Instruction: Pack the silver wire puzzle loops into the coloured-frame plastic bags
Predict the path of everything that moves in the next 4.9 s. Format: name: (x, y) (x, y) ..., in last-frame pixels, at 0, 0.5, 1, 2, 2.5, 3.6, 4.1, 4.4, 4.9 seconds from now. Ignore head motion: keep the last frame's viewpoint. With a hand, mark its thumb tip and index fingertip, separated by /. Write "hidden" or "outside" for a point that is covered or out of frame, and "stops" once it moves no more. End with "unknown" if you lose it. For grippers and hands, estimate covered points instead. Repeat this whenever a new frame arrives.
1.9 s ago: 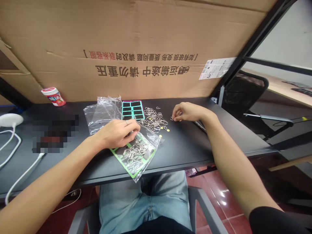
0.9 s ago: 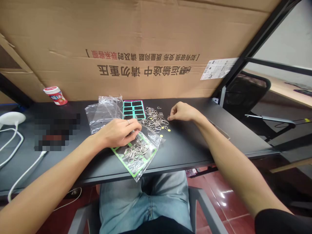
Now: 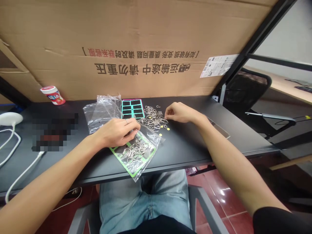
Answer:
clear bag with green frame and loops: (136, 152) (136, 152) (136, 152) (137, 153) (137, 153) (133, 154) (135, 143) (133, 126) (135, 126)
silver wire loop: hidden hidden hidden (164, 120) (166, 120) (157, 108) (145, 116) hidden hidden
left hand: (135, 131)/(136, 132) (135, 131)/(136, 132) (135, 132)/(136, 132) (136, 132)/(137, 132) (136, 132)/(137, 133) (135, 133)/(137, 134) (129, 124)/(133, 125) (123, 116)/(126, 116) (127, 116)/(127, 105)
right hand: (167, 119)/(167, 120) (170, 118)/(167, 114) (164, 119)/(162, 117) (169, 119)/(169, 120) (168, 122)/(169, 119) (159, 111)/(161, 109) (146, 119)/(146, 115) (147, 119)/(144, 113) (156, 111)/(149, 110)

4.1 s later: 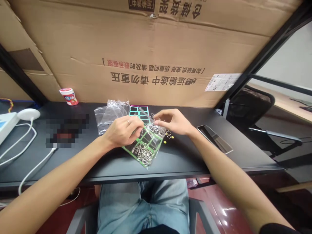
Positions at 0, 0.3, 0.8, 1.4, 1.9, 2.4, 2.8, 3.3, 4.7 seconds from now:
clear bag with green frame and loops: (146, 146) (145, 130) (146, 130) (148, 139) (187, 97) (187, 107) (187, 113) (194, 113) (194, 113)
teal frame card: (139, 114) (139, 114) (139, 114) (139, 114) (139, 114) (139, 114) (139, 114) (139, 114) (145, 106)
clear plastic bag: hidden hidden hidden hidden hidden hidden hidden (104, 116) (102, 124)
left hand: (138, 128)/(142, 129) (133, 120)/(136, 120) (137, 121)/(137, 111) (135, 124)/(140, 125) (122, 114)/(118, 103) (124, 117)/(117, 113) (126, 121)/(115, 113) (122, 118)/(113, 110) (114, 114)/(112, 116)
right hand: (154, 124)/(153, 121) (155, 125)/(152, 119) (164, 118)/(157, 117) (158, 132)/(157, 128) (196, 103)/(197, 98) unknown

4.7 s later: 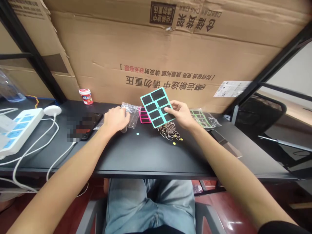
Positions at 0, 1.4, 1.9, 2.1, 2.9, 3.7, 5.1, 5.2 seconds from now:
teal frame card: (158, 108) (148, 115) (147, 117) (147, 117) (147, 115) (143, 116) (142, 120) (141, 119)
clear plastic bag: (116, 122) (127, 116) (128, 115) (128, 114) (132, 118) (140, 117) (142, 122) (144, 121)
left hand: (127, 114)/(125, 116) (135, 113)/(137, 110) (136, 110)/(138, 106) (136, 109)/(136, 102) (144, 111)/(141, 112) (148, 112)/(143, 114) (150, 115)/(146, 117) (149, 113)/(144, 114)
right hand: (164, 109)/(165, 107) (150, 122)/(157, 129) (149, 124)/(159, 132) (149, 123)/(157, 132) (151, 119)/(158, 127) (152, 122)/(153, 116) (154, 123)/(152, 122) (153, 127)/(150, 122)

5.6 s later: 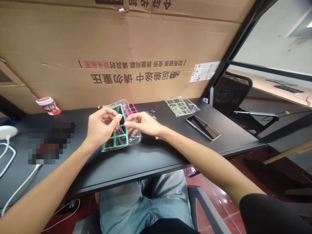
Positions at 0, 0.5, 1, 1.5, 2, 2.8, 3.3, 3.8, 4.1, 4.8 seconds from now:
teal frame card: (115, 127) (114, 128) (112, 128) (114, 135) (114, 136) (117, 137) (119, 137) (119, 131) (122, 142) (122, 147)
clear plastic bag: (120, 128) (119, 129) (116, 128) (117, 135) (118, 136) (120, 138) (122, 138) (123, 133) (125, 141) (126, 145)
small bunch of silver wire loops: hidden hidden hidden (144, 125) (144, 122) (143, 123) (136, 126) (134, 132) (122, 157) (125, 161)
left hand: (122, 116)/(118, 119) (123, 118)/(118, 120) (121, 116)/(117, 120) (125, 124)/(120, 127) (126, 125)/(122, 127) (127, 125)/(127, 125) (125, 122)/(126, 123) (119, 121)/(121, 121) (120, 127)/(122, 128) (123, 133)/(123, 133)
right hand: (123, 128)/(126, 127) (124, 131)/(127, 129) (137, 125)/(141, 121) (147, 128)/(145, 131) (147, 120)/(146, 122) (144, 121)/(144, 122) (132, 134)/(128, 128) (133, 133)/(134, 134) (145, 122)/(144, 119) (152, 115)/(148, 117)

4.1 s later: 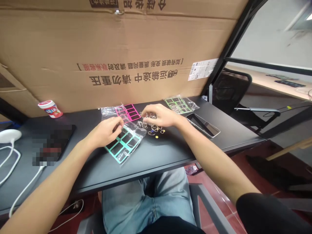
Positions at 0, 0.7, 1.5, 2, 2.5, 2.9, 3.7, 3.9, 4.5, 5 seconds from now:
teal frame card: (122, 142) (122, 147) (122, 148) (130, 150) stops
clear plastic bag: (125, 140) (126, 145) (126, 146) (133, 148) stops
small bunch of silver wire loops: (123, 156) (125, 161) (123, 163) hidden hidden hidden hidden hidden hidden hidden
tangled bunch of silver wire loops: (148, 119) (147, 117) (149, 113) (135, 129) (136, 135) (135, 137) (134, 141) stops
left hand: (120, 128)/(122, 128) (123, 133)/(123, 133) (123, 133)/(124, 134) (128, 134)/(129, 134) (128, 130)/(128, 132) stops
right hand: (144, 121)/(143, 119) (151, 114)/(147, 116) (149, 103)/(146, 105) (134, 124)/(131, 126) (139, 134)/(132, 130) (141, 135)/(134, 133) (139, 146)/(135, 145) (141, 131)/(137, 133) (154, 125)/(151, 125) (154, 124)/(152, 126)

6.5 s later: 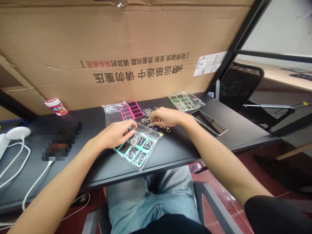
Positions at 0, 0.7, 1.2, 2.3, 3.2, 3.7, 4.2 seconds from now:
right hand: (156, 124)/(155, 126) (153, 115)/(152, 116) (157, 109)/(157, 110) (152, 130)/(149, 122) (157, 122)/(153, 124) (155, 125)/(152, 126) (153, 126)/(152, 127)

